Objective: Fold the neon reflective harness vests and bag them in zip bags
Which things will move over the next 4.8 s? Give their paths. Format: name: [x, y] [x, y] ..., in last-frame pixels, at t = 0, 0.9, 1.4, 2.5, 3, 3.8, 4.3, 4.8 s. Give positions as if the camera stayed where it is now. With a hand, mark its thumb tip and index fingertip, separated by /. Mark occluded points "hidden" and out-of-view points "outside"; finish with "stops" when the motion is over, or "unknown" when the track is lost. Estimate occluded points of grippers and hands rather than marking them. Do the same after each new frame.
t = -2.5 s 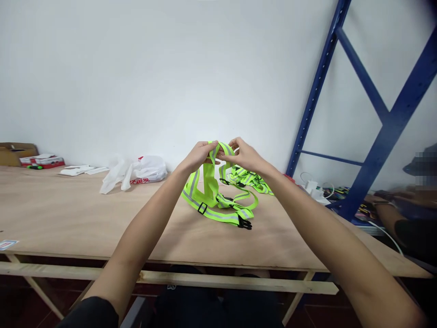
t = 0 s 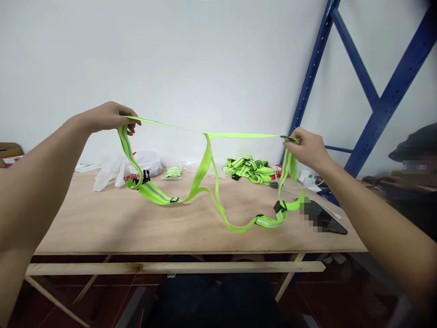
neon green reflective harness vest: [208, 164] [209, 162] [211, 200] [210, 202] [208, 198] [214, 196] [218, 200] [219, 200]
right hand: [284, 143]/[293, 142] [325, 126]/[325, 133] [253, 174]/[256, 178] [306, 221]/[290, 209] unknown

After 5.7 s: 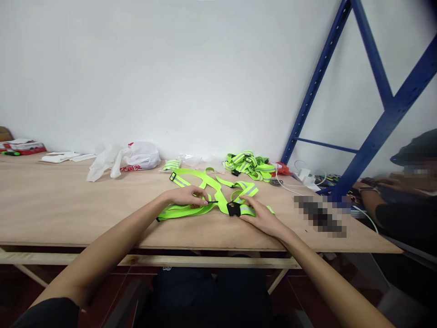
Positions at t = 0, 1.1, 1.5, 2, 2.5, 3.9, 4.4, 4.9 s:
left hand: [209, 205]/[208, 205] [206, 206]/[207, 205] [207, 195]/[210, 189] [210, 192]/[211, 183] [211, 194]/[211, 185] [197, 221]/[204, 198] [174, 217]/[178, 206] [177, 214]/[177, 200]
right hand: [241, 215]/[238, 198] [239, 215]/[237, 193] [233, 192]/[230, 180] [227, 192]/[226, 181] [230, 193]/[227, 179] [248, 220]/[242, 195] [262, 221]/[260, 206] [273, 214]/[270, 199]

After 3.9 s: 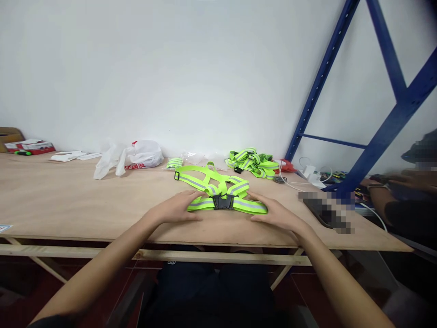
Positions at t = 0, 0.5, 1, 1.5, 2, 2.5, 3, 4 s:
neon green reflective harness vest: [221, 193] [219, 195] [223, 198] [224, 201] [224, 198] [218, 207] [218, 207] [224, 203]
left hand: [200, 217]/[207, 195] [178, 214]/[181, 202] [180, 210]/[180, 197] [178, 201]/[177, 191] [166, 193]/[165, 184] [162, 229]/[168, 217] [215, 253]/[224, 226] [230, 257]/[236, 219]
right hand: [250, 217]/[245, 192] [265, 218]/[263, 203] [276, 211]/[273, 196] [275, 208]/[272, 196] [290, 207]/[285, 195] [274, 235]/[265, 226] [271, 227]/[263, 213] [253, 231]/[248, 217]

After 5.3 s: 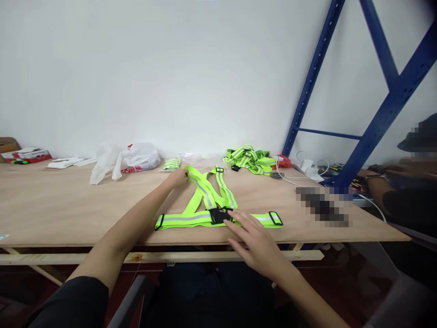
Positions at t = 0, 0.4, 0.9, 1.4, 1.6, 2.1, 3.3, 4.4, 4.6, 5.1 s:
left hand: [187, 179]/[188, 178] [187, 160]/[184, 154] [197, 166]/[198, 164] [210, 167]/[216, 163] [219, 173]/[223, 171] [221, 157]/[224, 154] [220, 172]/[218, 169] [210, 176]/[209, 175] [209, 174]/[209, 173] [172, 221]/[177, 205]
right hand: [233, 238]/[224, 222] [223, 248]/[216, 229] [224, 252]/[217, 230] [224, 251]/[216, 230] [224, 250]/[217, 229] [229, 242]/[230, 212] [237, 244]/[230, 218] stops

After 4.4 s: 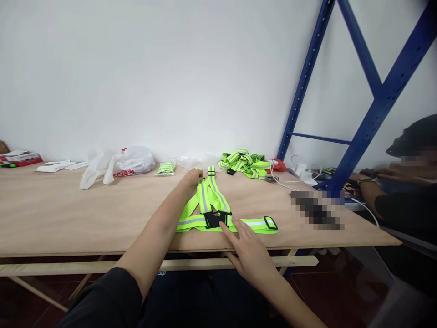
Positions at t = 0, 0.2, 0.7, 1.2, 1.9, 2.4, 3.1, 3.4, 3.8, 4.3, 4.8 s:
left hand: [205, 179]/[205, 178] [203, 177]/[204, 176] [162, 226]/[169, 210] [159, 230]/[165, 216] [159, 228]/[167, 216] [159, 227]/[166, 217] [158, 233]/[163, 220] [156, 231]/[160, 216] [153, 220]/[156, 206] [152, 214]/[156, 200] [151, 232]/[159, 221]
right hand: [231, 248]/[220, 224] [230, 247]/[221, 223] [231, 247]/[222, 224] [216, 229]/[213, 217] [262, 231]/[256, 212] [270, 219]/[265, 209] [264, 228]/[261, 221] stops

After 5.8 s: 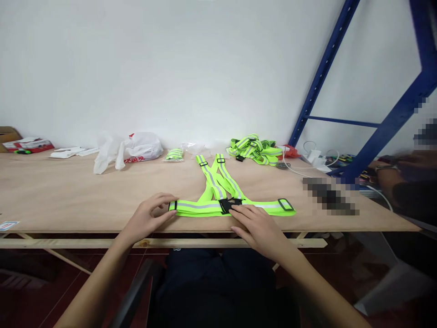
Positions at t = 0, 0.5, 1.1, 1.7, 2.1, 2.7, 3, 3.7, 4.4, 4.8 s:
neon green reflective harness vest: [223, 192] [226, 189] [229, 193] [228, 194] [228, 192] [221, 186] [219, 186] [221, 191] [213, 186] [213, 184]
left hand: [175, 211]/[179, 200] [258, 191]/[258, 180] [262, 220]/[260, 212] [252, 224]/[253, 211] [254, 225]/[246, 215] [255, 241]/[249, 212] [247, 240]/[248, 215] [237, 242]/[243, 222] [237, 246]/[240, 227] [225, 221]/[227, 225]
right hand: [233, 226]/[227, 213] [233, 232]/[228, 215] [279, 218]/[273, 204] [282, 221]/[273, 208] [282, 214]/[278, 201] [216, 195]/[215, 184] [207, 197]/[208, 188] [210, 187]/[210, 183] [195, 204]/[193, 196] [193, 194]/[196, 198]

